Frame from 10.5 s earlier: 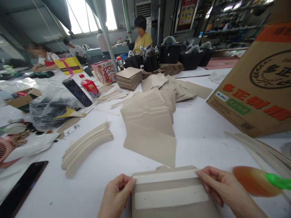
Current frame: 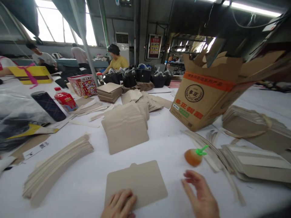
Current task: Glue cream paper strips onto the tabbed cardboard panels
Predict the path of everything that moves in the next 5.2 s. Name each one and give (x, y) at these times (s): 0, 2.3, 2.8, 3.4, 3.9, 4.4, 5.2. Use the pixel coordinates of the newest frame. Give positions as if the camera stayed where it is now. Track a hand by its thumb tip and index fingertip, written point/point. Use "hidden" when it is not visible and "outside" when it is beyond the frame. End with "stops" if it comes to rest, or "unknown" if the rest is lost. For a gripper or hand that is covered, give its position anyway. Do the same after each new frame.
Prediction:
amber glue bottle with green nozzle: (194, 157) (188, 183) (182, 185) (174, 188) (173, 187) (175, 187) (174, 170)
left hand: (134, 212)/(135, 197) outside/(155, 190) outside/(154, 190) outside/(154, 191) outside/(154, 191) outside/(153, 191) (141, 216)/(142, 201)
right hand: (184, 181)/(188, 173) (187, 187)/(192, 170) unknown

